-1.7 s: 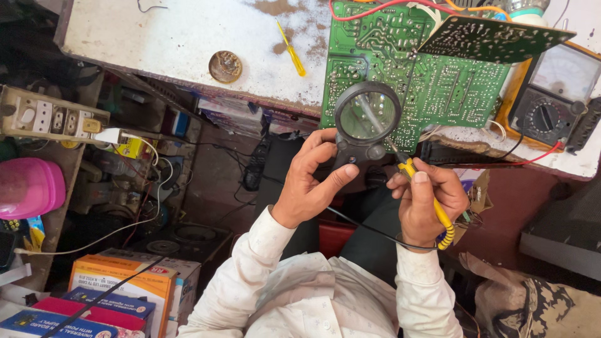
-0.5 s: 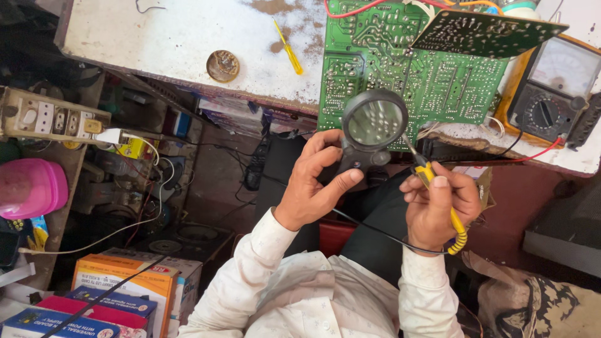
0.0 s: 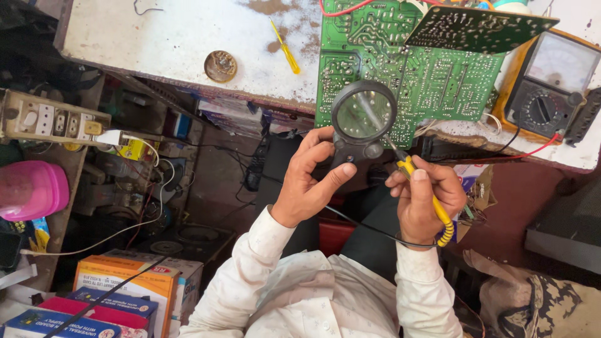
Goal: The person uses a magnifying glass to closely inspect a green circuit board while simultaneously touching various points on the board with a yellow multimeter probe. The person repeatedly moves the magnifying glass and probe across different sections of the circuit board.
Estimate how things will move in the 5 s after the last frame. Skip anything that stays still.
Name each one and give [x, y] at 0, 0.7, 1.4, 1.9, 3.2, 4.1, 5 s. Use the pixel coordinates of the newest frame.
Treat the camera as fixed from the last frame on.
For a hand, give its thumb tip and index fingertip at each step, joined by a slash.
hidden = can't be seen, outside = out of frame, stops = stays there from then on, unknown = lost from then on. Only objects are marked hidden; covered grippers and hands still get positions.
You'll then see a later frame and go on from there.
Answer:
black magnifying glass: [361, 127] [361, 126] [361, 127] [367, 132] [368, 135] [241, 133] [174, 100]
yellow-handled soldering iron probe: [412, 171] [410, 168] [410, 168] [426, 175] [427, 182] [336, 112] [284, 121]
small yellow screwdriver: [286, 51] [286, 51] [286, 51] [286, 51] [286, 51] [286, 51] [256, 113]
left hand: [352, 170]/[341, 155] [351, 170]/[338, 156] [352, 170]/[339, 156] [355, 174]/[342, 160] [357, 177]/[341, 166] [272, 159]/[270, 151] [235, 125]/[213, 116]
right hand: [422, 172]/[419, 163] [416, 167]/[414, 159] [418, 168]/[415, 159] [439, 177]/[433, 167] [440, 186]/[434, 176] [322, 128]/[325, 117] [276, 143]/[268, 129]

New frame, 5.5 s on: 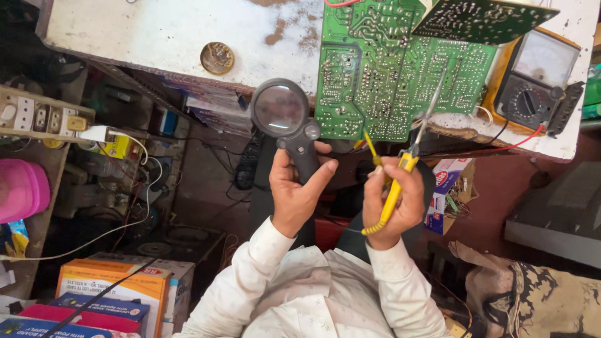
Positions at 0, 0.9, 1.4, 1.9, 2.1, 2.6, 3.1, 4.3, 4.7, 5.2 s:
black magnifying glass: [287, 122] [369, 139] [370, 139] [368, 139] [369, 140] [369, 140] stops
yellow-handled soldering iron probe: [408, 163] [410, 149] [409, 146] [419, 148] [417, 151] [412, 143] [416, 143] [419, 143] [426, 144] [425, 145]
small yellow screwdriver: [371, 147] [374, 130] [375, 130] [383, 129] [373, 131] [377, 130] [378, 130] [385, 127] [388, 127] [390, 128]
left hand: [333, 167]/[316, 148] [368, 188]/[348, 166] [368, 188]/[348, 167] [368, 188]/[351, 165] [368, 188]/[352, 165] [368, 189]/[349, 168] [369, 189]/[347, 169] [371, 189]/[352, 168] stops
right hand: [377, 171]/[389, 167] [378, 153]/[398, 151] [378, 152]/[398, 149] [391, 151]/[407, 153] [393, 151]/[407, 154] [390, 147]/[404, 147] [390, 149]/[406, 148] [393, 147]/[408, 148] [401, 143]/[415, 149] [398, 148]/[413, 150]

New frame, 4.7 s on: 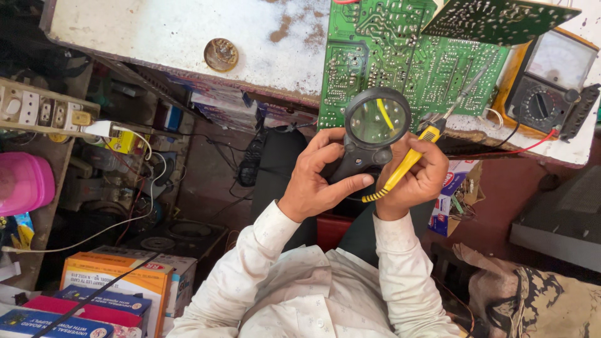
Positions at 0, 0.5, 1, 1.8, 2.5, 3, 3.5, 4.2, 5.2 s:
black magnifying glass: [372, 133] [373, 133] [373, 134] [372, 133] [372, 133] [373, 133] [370, 131] [198, 137] [363, 135]
yellow-handled soldering iron probe: [427, 138] [426, 139] [425, 139] [419, 135] [427, 138] [428, 135] [422, 132] [274, 52] [459, 190]
small yellow screwdriver: [388, 120] [391, 121] [387, 122] [382, 121] [390, 121] [395, 120] [387, 117] hidden [272, 60]
left hand: [369, 183]/[353, 161] [370, 184]/[354, 160] [370, 184]/[352, 160] [369, 184]/[352, 160] [369, 184]/[354, 160] [370, 184]/[354, 159] [369, 184]/[350, 159] [239, 170]/[230, 162] [357, 181]/[339, 162]
right hand: [402, 137]/[416, 143] [398, 142]/[414, 145] [398, 140]/[414, 143] [386, 144]/[408, 140] [395, 141]/[414, 143] [394, 139]/[415, 139] [392, 138]/[411, 138] [270, 87]/[259, 56] [473, 200]/[467, 184]

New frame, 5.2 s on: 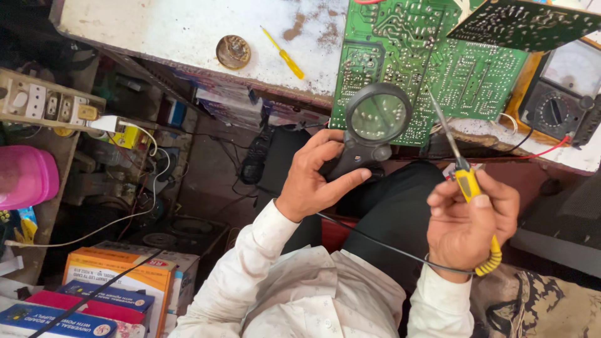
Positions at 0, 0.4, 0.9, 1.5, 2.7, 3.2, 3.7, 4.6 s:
yellow-handled soldering iron probe: [468, 185] [424, 185] [415, 180] [408, 182] stops
right hand: [482, 195]/[476, 179] [430, 193]/[433, 185] [419, 184]/[420, 174] [410, 186]/[412, 176] stops

